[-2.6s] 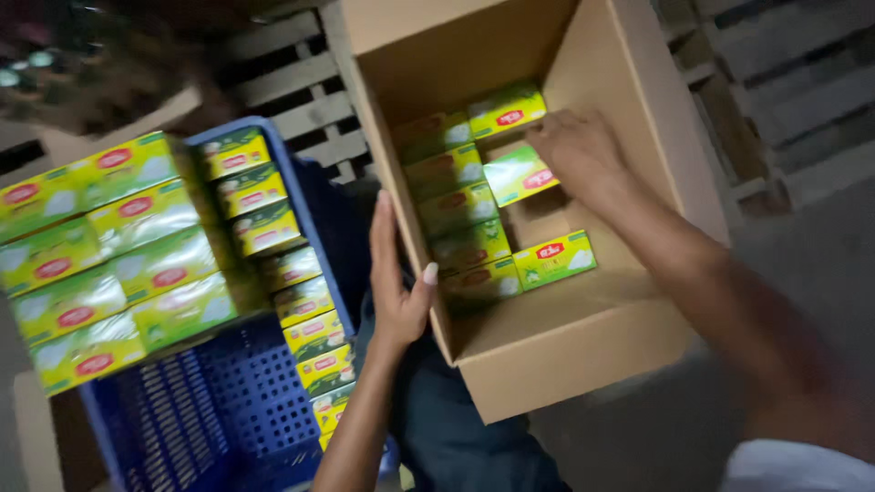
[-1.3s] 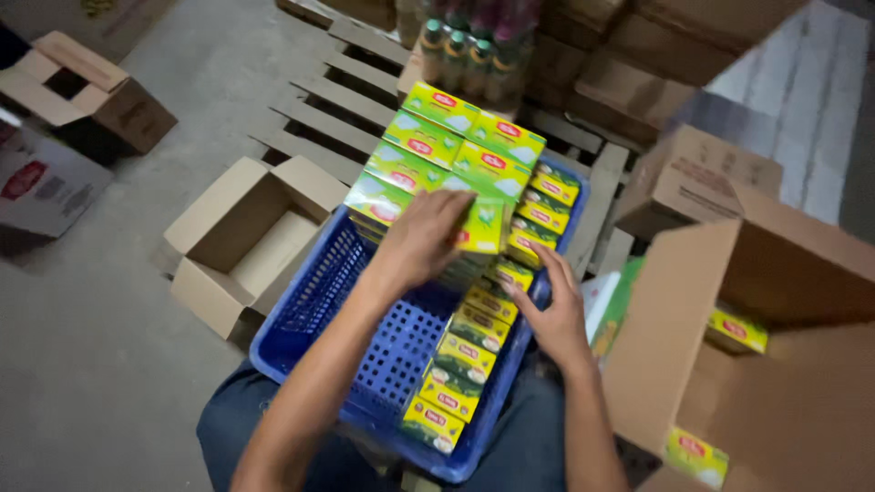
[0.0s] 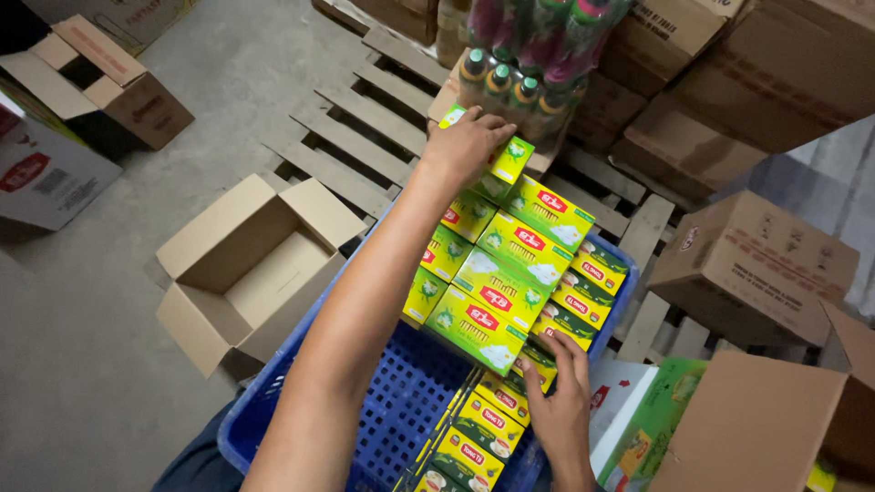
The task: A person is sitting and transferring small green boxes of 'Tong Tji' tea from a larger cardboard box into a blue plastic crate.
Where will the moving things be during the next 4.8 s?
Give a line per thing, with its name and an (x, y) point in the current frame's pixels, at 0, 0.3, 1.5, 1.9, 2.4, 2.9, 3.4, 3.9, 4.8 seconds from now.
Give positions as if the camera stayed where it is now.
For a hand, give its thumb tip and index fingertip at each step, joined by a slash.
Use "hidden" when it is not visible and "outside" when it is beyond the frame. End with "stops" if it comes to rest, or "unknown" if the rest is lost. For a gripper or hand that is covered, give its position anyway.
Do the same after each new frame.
large open cardboard box: (779, 430) (779, 430) (779, 430) (779, 430) (779, 430) (779, 430) (722, 490) (710, 488) (760, 490)
left hand: (488, 156)/(514, 126) (479, 158)/(515, 130) (460, 162)/(520, 116) (506, 230)/(510, 145) (543, 258)/(541, 183) outside outside/(755, 475) outside outside/(796, 463)
right hand: (530, 360)/(536, 334) (526, 362)/(532, 335) (527, 366)/(532, 333) (523, 365)/(529, 336) (531, 402)/(538, 366) outside outside outside outside

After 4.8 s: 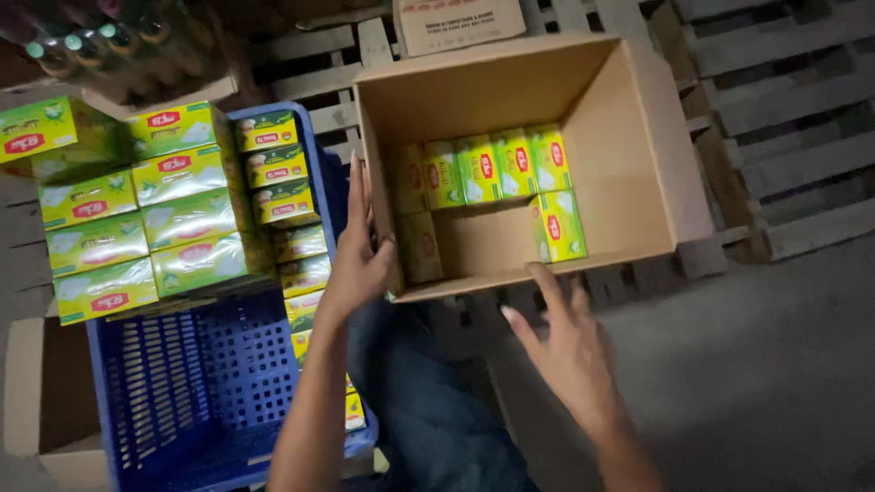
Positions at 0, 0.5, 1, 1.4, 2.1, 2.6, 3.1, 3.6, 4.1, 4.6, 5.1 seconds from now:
large open cardboard box: (517, 175) (533, 170) (534, 192) (536, 201) (533, 200) (535, 199) (539, 193) (519, 163) stops
green and yellow tea box: (514, 163) (514, 163) (514, 163) (530, 161) (534, 178) (535, 215) (539, 209) (383, 203) (191, 319) (19, 251) (38, 199)
left hand: (385, 242)/(352, 157) (385, 190)/(361, 108) (401, 219)/(379, 155) (415, 207)/(366, 157) (419, 214)/(375, 165) (420, 215)/(380, 165) (399, 211)/(374, 175) (331, 264)/(292, 196) (214, 343)/(134, 293) (37, 278)/outside (15, 251)/outside
right hand: (508, 310)/(534, 262) (574, 278)/(586, 270) (592, 253)/(575, 254) (535, 213)/(531, 143) (534, 224)/(523, 146) (533, 236)/(531, 190) (539, 206)/(566, 181) (426, 182)/(439, 151) (212, 319)/(247, 241) (228, 263)/(234, 232) (236, 254)/(233, 235)

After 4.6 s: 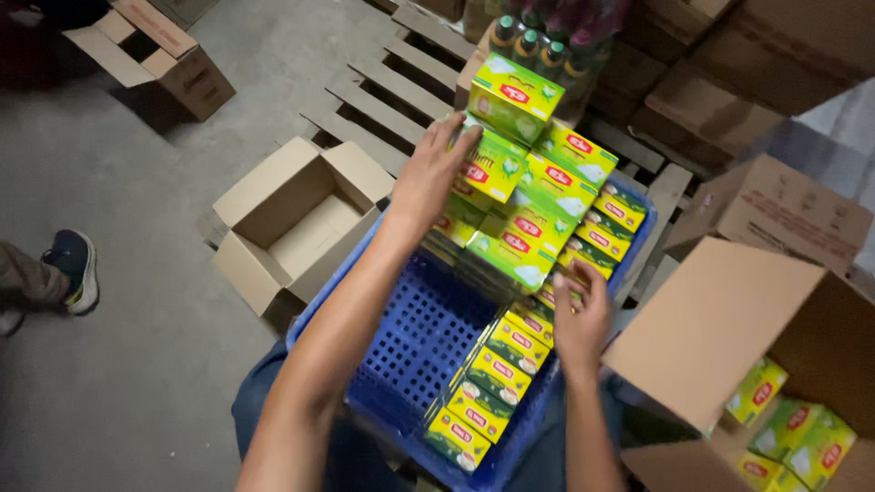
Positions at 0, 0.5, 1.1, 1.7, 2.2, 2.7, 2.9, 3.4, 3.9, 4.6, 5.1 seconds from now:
large open cardboard box: (766, 383) (766, 383) (766, 383) (766, 383) (766, 383) (766, 383) (776, 452) (765, 454) (758, 454) (763, 446) (773, 413)
green and yellow tea box: (483, 160) (500, 133) (503, 125) (501, 121) stops
green and yellow tea box: (756, 390) (756, 390) (756, 390) (756, 390) (756, 390) (756, 390) (756, 390) (763, 391) (749, 396) (793, 414) outside
left hand: (455, 176)/(475, 130) (441, 142)/(513, 97) (498, 137)/(527, 98) (488, 133)/(527, 98) (559, 265)/(611, 231) (813, 400)/(859, 376) (757, 381)/(869, 363) (766, 378)/(833, 362) (769, 378)/(827, 365) (773, 376)/(814, 362) (825, 451)/(869, 358)
right hand: (559, 280)/(578, 262) (569, 279)/(578, 265) (563, 281)/(572, 268) (559, 282)/(569, 266) outside/(786, 491) (823, 474)/(826, 455) (781, 430)/(787, 402) (753, 378)/(798, 382) (732, 399)/(788, 415) (785, 443)/(824, 410) outside

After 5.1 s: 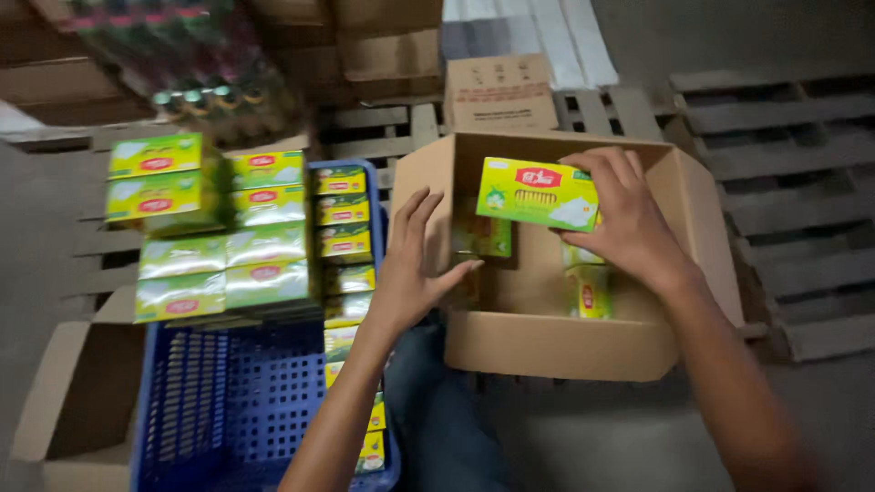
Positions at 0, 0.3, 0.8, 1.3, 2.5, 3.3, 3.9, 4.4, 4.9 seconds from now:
green and yellow tea box: (539, 194) (400, 272) (262, 343) (152, 280) (159, 239) stops
left hand: (476, 263)/(441, 189) (390, 314)/(348, 226) (278, 377)/(246, 322) (167, 316)/(136, 264) (155, 255)/(158, 204) (150, 259)/(162, 203) (314, 289)/(318, 219) (459, 258)/(480, 208) (470, 260)/(484, 230)
right hand: (567, 236)/(565, 163) (441, 309)/(412, 230) (300, 364)/(262, 300) (306, 319)/(304, 282) (303, 319)/(301, 289) (308, 322)/(301, 299) (513, 302)/(500, 297) (580, 248)/(600, 238) (560, 243)/(580, 243)

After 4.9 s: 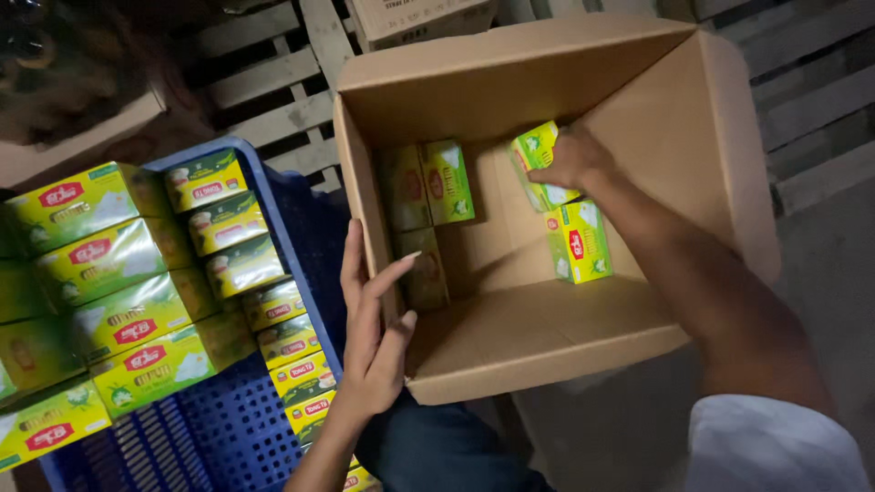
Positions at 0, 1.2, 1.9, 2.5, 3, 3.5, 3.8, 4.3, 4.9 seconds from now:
large open cardboard box: (540, 212) (543, 236) (430, 231) stops
green and yellow tea box: (547, 167) (565, 195) (310, 381) (153, 467) (16, 448) outside (14, 399) outside (23, 396)
left hand: (406, 314)/(414, 265) (390, 320)/(363, 262) (307, 487)/(157, 433) outside/(101, 481) (3, 490)/outside (9, 459)/outside (20, 429)/outside (54, 444)/outside (26, 340)/outside
right hand: (529, 177)/(554, 168) (579, 222)/(594, 152) (383, 427)/(295, 351) (251, 482)/(188, 424) (274, 437)/(255, 400) (276, 433)/(256, 392) (276, 428)/(255, 394) (273, 433)/(254, 396) (274, 436)/(268, 402)

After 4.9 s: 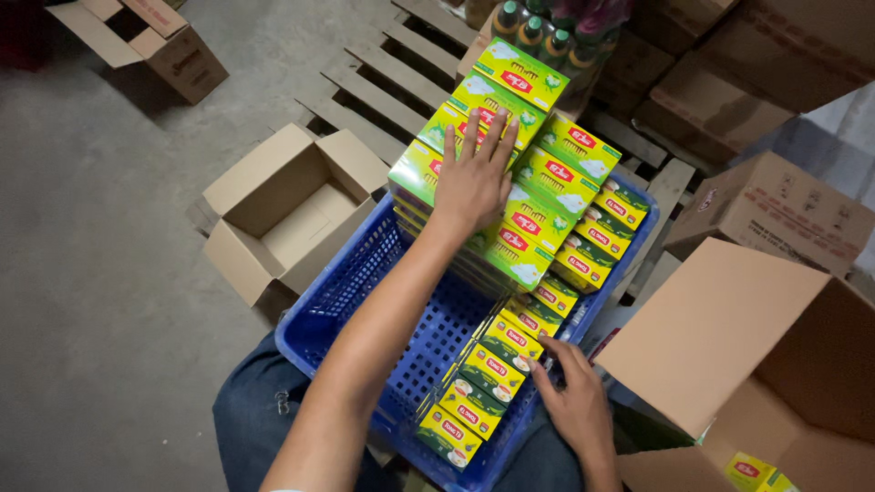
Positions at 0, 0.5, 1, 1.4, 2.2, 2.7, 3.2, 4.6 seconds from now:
large open cardboard box: (759, 383) (759, 383) (759, 383) (759, 383) (759, 383) (759, 383) (759, 383) (816, 466)
green and yellow tea box: (762, 476) (762, 476) (762, 476) (762, 476) (762, 476) (762, 476) (762, 476) outside
left hand: (513, 176)/(517, 122) (524, 172)/(516, 122) (534, 169)/(517, 124) (535, 164)/(521, 121) (424, 165)/(399, 133) (468, 209)/(431, 160) (733, 440)/(758, 384) (785, 410)/(810, 391)
right hand: (534, 363)/(540, 341) (531, 363)/(537, 341) (530, 363)/(538, 342) (531, 363)/(537, 341) (528, 362)/(535, 341) (545, 372)/(541, 353) outside (746, 472)/(775, 488)

